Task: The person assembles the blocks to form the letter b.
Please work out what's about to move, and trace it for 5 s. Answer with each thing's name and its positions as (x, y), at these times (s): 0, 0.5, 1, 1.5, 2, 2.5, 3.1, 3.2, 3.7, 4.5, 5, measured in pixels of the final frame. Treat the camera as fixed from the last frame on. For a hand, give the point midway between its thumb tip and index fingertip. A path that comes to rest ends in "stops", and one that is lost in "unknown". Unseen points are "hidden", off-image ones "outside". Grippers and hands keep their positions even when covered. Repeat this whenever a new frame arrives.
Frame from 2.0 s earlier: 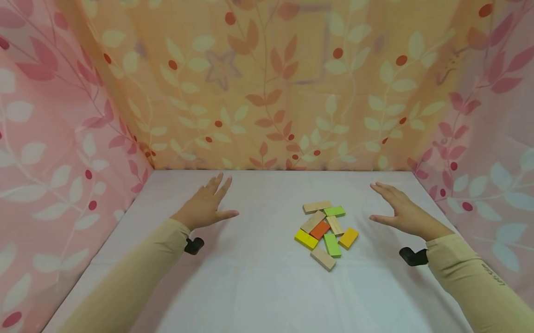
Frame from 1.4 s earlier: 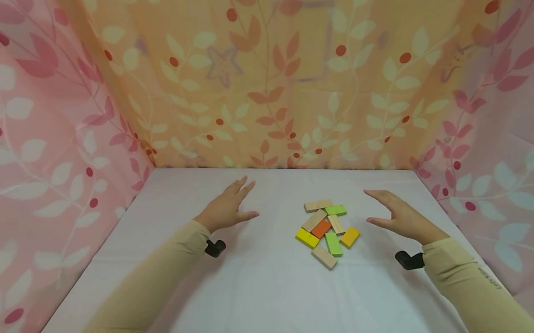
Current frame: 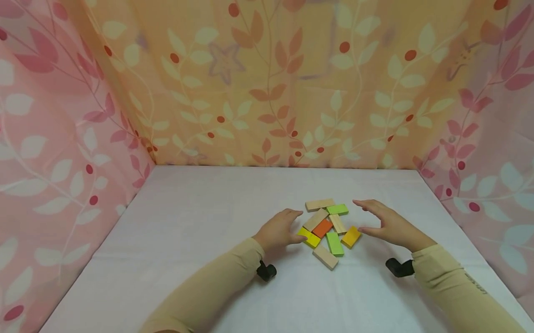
yellow block: (310, 238) (310, 238) (309, 237) (307, 239) (304, 236) (290, 227) (265, 214) (261, 215) (254, 229) (253, 233) (255, 237)
left hand: (304, 228) (308, 234) (308, 238) (304, 241) (300, 241) (286, 234) (261, 224) (257, 225) (250, 238) (253, 235) (254, 241)
right hand: (356, 217) (357, 218) (358, 218) (358, 218) (357, 218) (350, 219) (345, 221) (345, 222) (344, 224) stops

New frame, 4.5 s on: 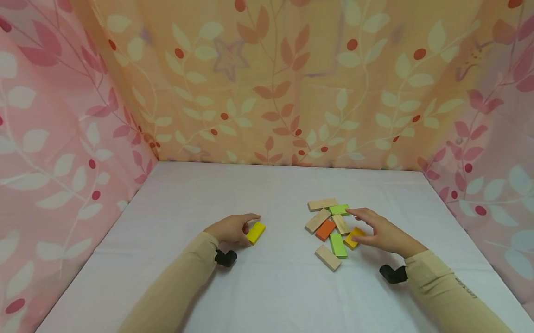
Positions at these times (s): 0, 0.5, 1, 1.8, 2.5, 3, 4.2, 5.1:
yellow block: (255, 232) (257, 235) (259, 242) (260, 253) stops
light green block: (338, 245) (338, 245) (338, 245) (338, 245) (338, 246) (338, 245) (335, 234) (296, 217)
left hand: (255, 234) (256, 240) (257, 247) (259, 258) (258, 259) (256, 256) (253, 238) (249, 230)
right hand: (349, 227) (348, 229) (344, 237) (341, 243) (339, 246) (339, 248) (336, 237) (296, 219)

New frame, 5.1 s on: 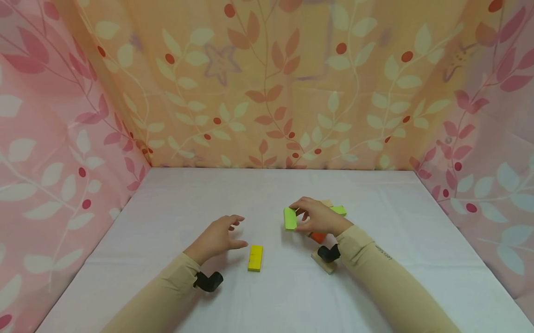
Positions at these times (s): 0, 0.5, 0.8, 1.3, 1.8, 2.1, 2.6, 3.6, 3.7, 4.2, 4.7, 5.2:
light green block: (290, 219) (272, 225) (264, 230) (260, 232) stops
right hand: (291, 221) (272, 227) (264, 232) (260, 234) (258, 236) (258, 236) (260, 233) (296, 211) (301, 209) (321, 210) (335, 216) (337, 219)

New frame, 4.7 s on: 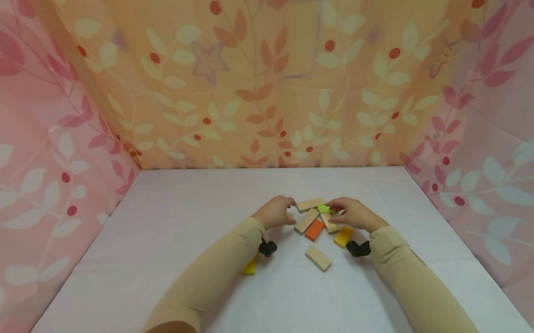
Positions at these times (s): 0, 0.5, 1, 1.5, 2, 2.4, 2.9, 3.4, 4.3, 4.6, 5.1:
long plain wooden block: (306, 221) (306, 221) (312, 217) (313, 216) (309, 220) (304, 221) (289, 211) (264, 202) (249, 209) (251, 211) (252, 214)
left hand: (295, 216) (304, 221) (305, 224) (306, 224) (304, 222) (299, 222) (285, 213) (261, 206) (246, 213) (247, 214) (248, 218)
right hand: (328, 214) (329, 217) (330, 217) (332, 218) (331, 218) (330, 216) (326, 212) (318, 208) (312, 204) stops

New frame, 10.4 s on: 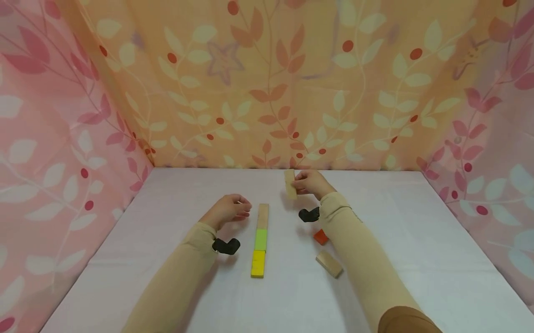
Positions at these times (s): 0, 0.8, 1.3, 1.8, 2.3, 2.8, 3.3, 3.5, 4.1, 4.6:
long plain wooden block: (290, 184) (275, 185) (268, 187) (267, 190) stops
left hand: (249, 208) (245, 208) (244, 209) (242, 209) (242, 209) (243, 210) (245, 208) (247, 208) (258, 202) (271, 200)
right hand: (292, 184) (276, 186) (268, 188) (268, 191) (267, 193) (269, 196) (273, 192) (274, 188) (286, 179) (306, 186)

